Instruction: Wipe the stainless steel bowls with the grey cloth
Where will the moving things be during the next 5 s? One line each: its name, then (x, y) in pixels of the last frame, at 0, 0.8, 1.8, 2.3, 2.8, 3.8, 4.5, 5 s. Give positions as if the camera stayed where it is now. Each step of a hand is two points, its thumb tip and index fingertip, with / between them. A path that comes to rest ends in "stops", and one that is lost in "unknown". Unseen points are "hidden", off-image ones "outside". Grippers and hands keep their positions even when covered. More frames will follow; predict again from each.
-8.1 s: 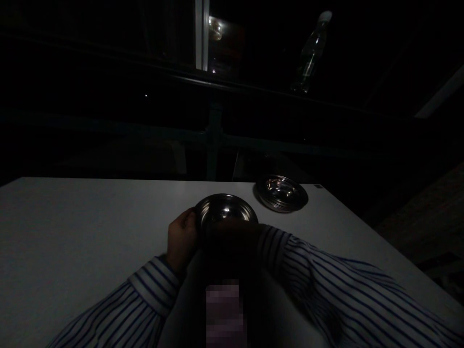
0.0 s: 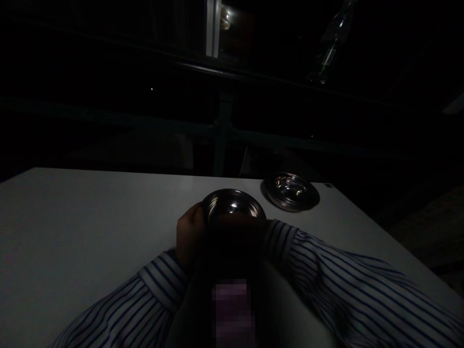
left hand: (203, 208)/(210, 206) (200, 207)/(208, 205) (196, 204)/(202, 202) (202, 205)/(205, 203) stops
right hand: (218, 225)/(217, 221) (203, 201)/(203, 200) (218, 228)/(219, 228) (230, 215)/(233, 214) (200, 219)/(200, 216) (230, 203)/(228, 204) (218, 215)/(214, 210) (216, 223)/(208, 216)

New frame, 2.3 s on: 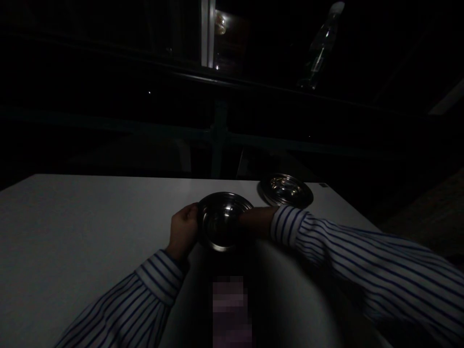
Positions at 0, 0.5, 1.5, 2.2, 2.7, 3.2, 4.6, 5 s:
grey cloth: hidden hidden hidden (207, 215) (206, 218) (235, 205) hidden hidden
left hand: (198, 207)/(202, 205) (198, 207)/(203, 205) (198, 207)/(203, 204) (198, 207)/(203, 206) (196, 208)/(203, 205) (195, 202)/(199, 201) (196, 222)/(197, 228) (198, 221)/(199, 211)
right hand: (226, 216)/(229, 215) (196, 221)/(197, 218) (226, 205)/(224, 206) (215, 216)/(210, 212) (213, 224)/(205, 218) (236, 206)/(228, 197) (245, 253)/(237, 238) (242, 260)/(235, 242)

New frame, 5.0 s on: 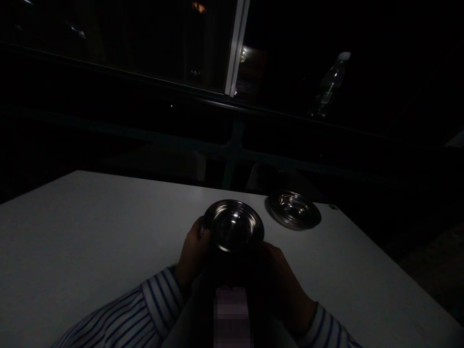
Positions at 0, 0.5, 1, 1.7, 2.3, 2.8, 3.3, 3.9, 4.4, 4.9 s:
left hand: (210, 226)/(211, 218) (209, 221)/(218, 215) (210, 221)/(215, 216) (205, 225)/(206, 218) (203, 222)/(205, 216) (200, 221)/(197, 215) (199, 220)/(198, 214) (200, 219)/(197, 214) (201, 219)/(201, 213) (203, 219)/(201, 213)
right hand: (249, 269)/(243, 251) (247, 264)/(237, 249) (229, 263)/(222, 250) (225, 262)/(214, 254) (222, 262)/(214, 256) unknown

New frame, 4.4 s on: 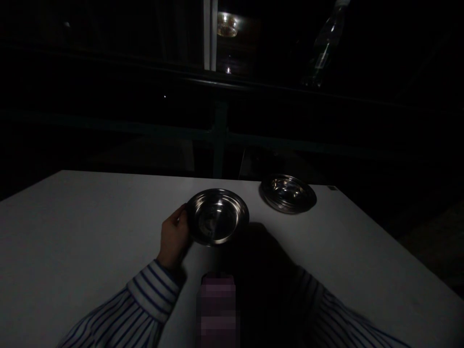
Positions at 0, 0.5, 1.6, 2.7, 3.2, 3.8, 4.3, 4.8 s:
stainless steel bowl: (218, 217) (217, 215) (217, 215) (211, 216) (208, 222) (215, 218) (209, 218) (205, 220)
left hand: (187, 210)/(188, 205) (188, 210)/(189, 204) (192, 208)/(197, 203) (189, 207)/(202, 204) (188, 208)/(197, 206) (190, 211)/(199, 208) (185, 210)/(196, 204) (182, 207)/(195, 211)

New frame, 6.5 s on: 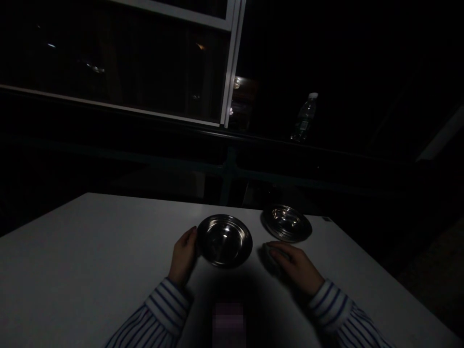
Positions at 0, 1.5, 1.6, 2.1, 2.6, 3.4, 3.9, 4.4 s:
stainless steel bowl: (225, 241) (240, 232) stops
grey cloth: (271, 258) (274, 226) (275, 223) (271, 229) (270, 225) (265, 216) (274, 226) (300, 238)
left hand: (198, 229)/(199, 227) (267, 222)/(259, 215) (277, 234)/(268, 217) (270, 220)/(273, 221) (254, 210)/(258, 213) (263, 207)/(267, 219) (256, 216)/(258, 220) (279, 236)/(279, 224)
right hand: (269, 250)/(264, 247) (286, 213)/(279, 213) (285, 212)/(280, 212) (275, 223)/(271, 209) (285, 217)/(279, 209) (269, 236)/(263, 215) (299, 209)/(290, 207) (313, 213)/(303, 208)

